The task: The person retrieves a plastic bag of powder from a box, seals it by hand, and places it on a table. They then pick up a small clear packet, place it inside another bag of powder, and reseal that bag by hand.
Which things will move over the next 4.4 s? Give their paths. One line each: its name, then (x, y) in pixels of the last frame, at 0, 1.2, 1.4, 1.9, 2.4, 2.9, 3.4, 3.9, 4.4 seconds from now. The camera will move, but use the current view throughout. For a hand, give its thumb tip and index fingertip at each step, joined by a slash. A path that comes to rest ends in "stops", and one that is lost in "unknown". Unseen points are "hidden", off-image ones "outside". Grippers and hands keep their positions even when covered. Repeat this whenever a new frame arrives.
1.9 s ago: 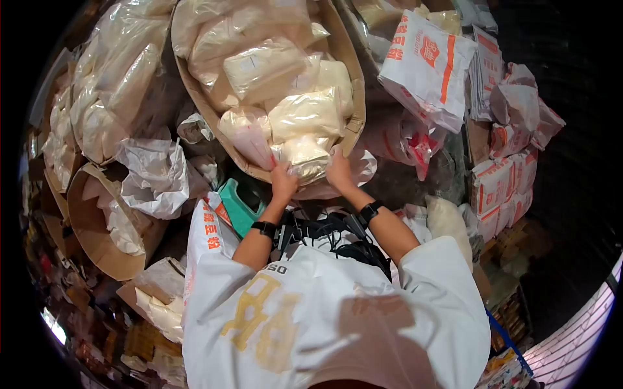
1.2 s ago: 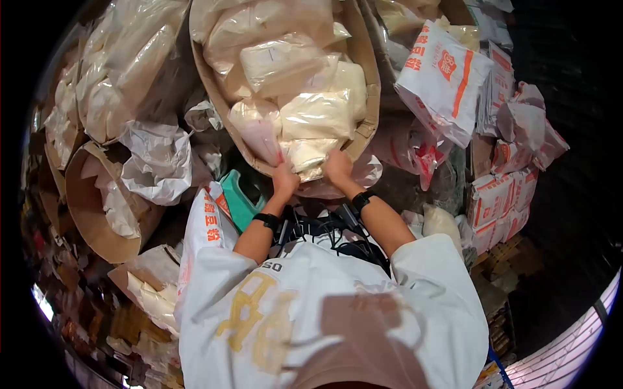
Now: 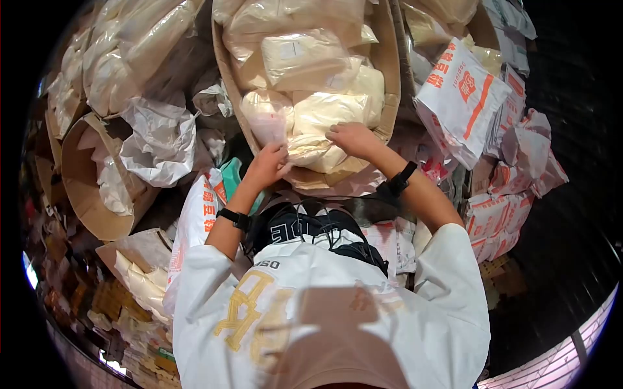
clear zip bag of cream powder: (314, 151) (314, 151) (310, 153) (308, 150) (310, 152) (314, 155) (328, 155) (323, 154) (321, 156)
left hand: (291, 163)/(288, 155) (293, 147)/(289, 143) (288, 145)/(289, 146) (283, 141)/(288, 144) (294, 148)/(296, 150) (316, 138)/(314, 137) (324, 144)/(322, 143) (324, 140)/(322, 139) (312, 145)/(313, 141)
right hand: (334, 144)/(336, 138) (320, 133)/(318, 135) (318, 137)/(317, 139) (324, 131)/(320, 132) (321, 134)/(320, 135) (323, 135)/(322, 135) (340, 135)/(339, 134) (327, 140)/(331, 137) (329, 148)/(333, 142)

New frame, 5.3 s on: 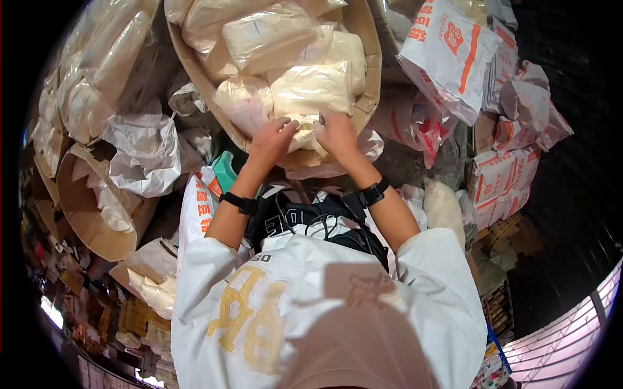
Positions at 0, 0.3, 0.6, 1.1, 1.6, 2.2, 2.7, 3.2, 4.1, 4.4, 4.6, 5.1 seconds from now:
clear zip bag of cream powder: (305, 133) (298, 131) (292, 132) (288, 130) (289, 131) (289, 132) (285, 134) (282, 133) (277, 139) stops
left hand: (293, 133)/(294, 127) (277, 148)/(274, 143) (273, 148)/(270, 144) (257, 131)/(255, 137) (259, 130)/(256, 134) (258, 133)/(259, 136) (252, 134)/(255, 137) (255, 135)/(255, 138) (252, 136)/(249, 135) (251, 135)/(250, 134) (253, 136)/(256, 138) (255, 139)/(257, 142)
right hand: (318, 124)/(324, 120) (322, 125)/(314, 117) (304, 121)/(296, 113) (298, 113)/(299, 112) (301, 109)/(303, 107) (303, 108)/(298, 107) (298, 112)/(294, 118) (300, 108)/(300, 118) (261, 139)/(265, 128) (263, 136)/(267, 127) (261, 133)/(269, 126) (263, 137)/(271, 130)

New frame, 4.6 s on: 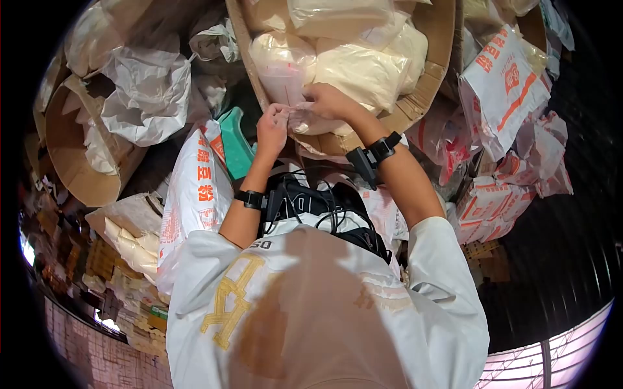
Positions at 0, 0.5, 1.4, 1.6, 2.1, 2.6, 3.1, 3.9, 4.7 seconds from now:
clear zip bag of cream powder: (313, 121) (313, 122) (324, 116) (326, 114) (344, 120) (340, 121) (340, 122) (331, 118) (329, 119)
left hand: (287, 108)/(289, 110) (289, 112)/(290, 117) (280, 112)/(283, 117) (279, 110)/(282, 115) (342, 106)/(340, 98) (344, 106)/(340, 100) (346, 106)/(337, 103) (341, 100)/(330, 104) (338, 100)/(327, 100)
right hand: (299, 108)/(309, 102) (299, 113)/(309, 108) (345, 105)/(347, 108) (353, 101)/(352, 106) (350, 97)/(348, 102) (349, 107)/(347, 104) (352, 105)/(350, 103) (343, 99)/(342, 100) (340, 98)/(338, 100)

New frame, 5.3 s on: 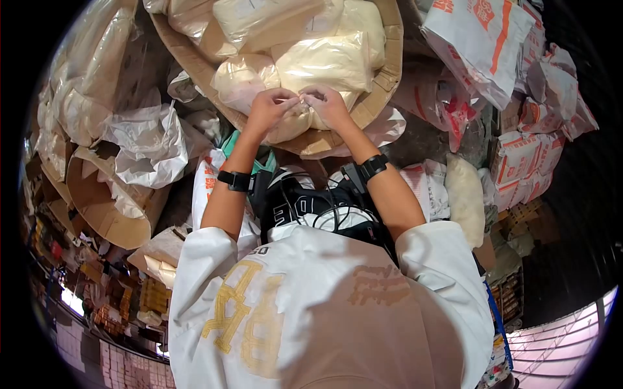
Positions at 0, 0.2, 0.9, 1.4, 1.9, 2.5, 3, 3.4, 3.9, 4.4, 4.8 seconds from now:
left hand: (296, 100)/(296, 100) (296, 98)/(294, 100) (297, 99)/(290, 95) (293, 104)/(289, 107) (270, 126)/(268, 125) (291, 100)/(287, 99) (294, 101)/(292, 104) (282, 109)/(279, 108) (275, 111)/(276, 112) (284, 105)/(281, 106) (282, 107)/(281, 107)
right hand: (304, 97)/(301, 94) (304, 99)/(302, 96) (302, 98)/(302, 98) (299, 100)/(300, 102) (297, 101)/(298, 103) (298, 97)/(298, 98) (301, 96)/(304, 96) (295, 98)/(297, 98) (289, 106)/(288, 104) (290, 101)/(290, 102) (292, 100)/(294, 100)

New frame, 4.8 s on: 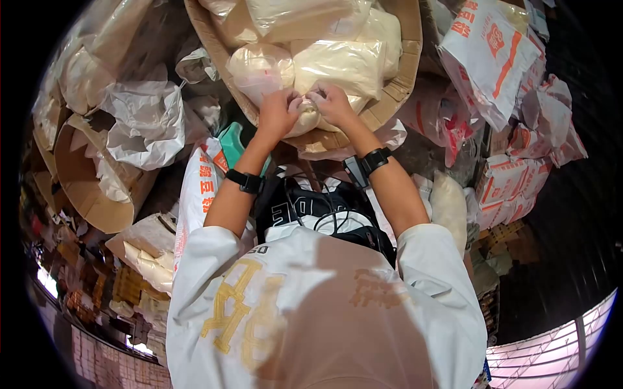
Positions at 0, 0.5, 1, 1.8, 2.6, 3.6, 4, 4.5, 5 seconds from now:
clear zip bag of cream powder: (307, 115) (301, 116) (294, 121) (247, 222) (168, 158) hidden hidden hidden hidden
bundle of clear red-striped zip bags: (260, 83) (260, 83) (260, 83) (260, 83) (260, 83) (260, 83) (272, 93) (269, 112) (269, 113)
left hand: (300, 100)/(298, 100) (272, 121)/(271, 120) (262, 138)/(258, 139) (262, 234)/(241, 181) (172, 189)/(180, 171) (247, 117)/(248, 109) (265, 101)/(257, 71) (279, 135)/(275, 134) (275, 141)/(274, 138)
right hand: (309, 95)/(311, 95) (311, 93)/(313, 97) (308, 116)/(309, 100) (248, 225)/(231, 231) (227, 63)/(243, 70) (345, 74)/(365, 51) (367, 70)/(391, 55) (355, 69)/(364, 50) (276, 78)/(272, 57)

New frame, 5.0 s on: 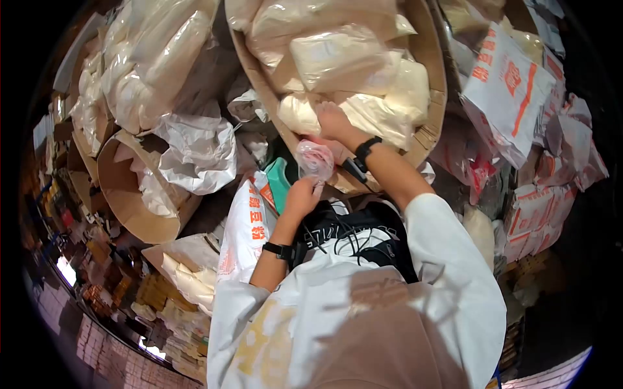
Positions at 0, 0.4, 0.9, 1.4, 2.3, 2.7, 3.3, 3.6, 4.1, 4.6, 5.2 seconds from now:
bundle of clear red-striped zip bags: (315, 159) (314, 161) (312, 161) (313, 162) (314, 161) (313, 160) (312, 160) (313, 158) (312, 156) (313, 156) (315, 144)
flat powder bag with white label: (340, 59) (340, 59) (340, 59) (340, 59) (314, 66) (320, 93) stops
plump bag of cream powder: (301, 114) (298, 107) (336, 113) (338, 123) (311, 126) hidden hidden hidden hidden hidden hidden
slim bag of pale yellow powder: (410, 88) (410, 88) (410, 88) (410, 88) (410, 88) (410, 88) (406, 88) (419, 93) (430, 84) (389, 113) (402, 93)
left hand: (321, 185)/(320, 182) (312, 188)/(314, 182) (310, 187)/(312, 181) (314, 188)/(315, 182) (316, 186)/(318, 179) (316, 180)/(317, 176) (316, 180)/(317, 176) (317, 176)/(318, 174) (317, 175)/(317, 171) (317, 175)/(318, 171) (334, 167)/(332, 165)
right hand: (322, 127)/(317, 108) (313, 113)/(315, 105) (350, 121)/(346, 113) (349, 136)/(351, 129) (314, 74)/(325, 74) (361, 92)/(361, 89) (401, 81)/(404, 70) (415, 111)/(418, 102) (441, 104)/(448, 95) (389, 150)/(391, 136) (442, 179)/(443, 176)

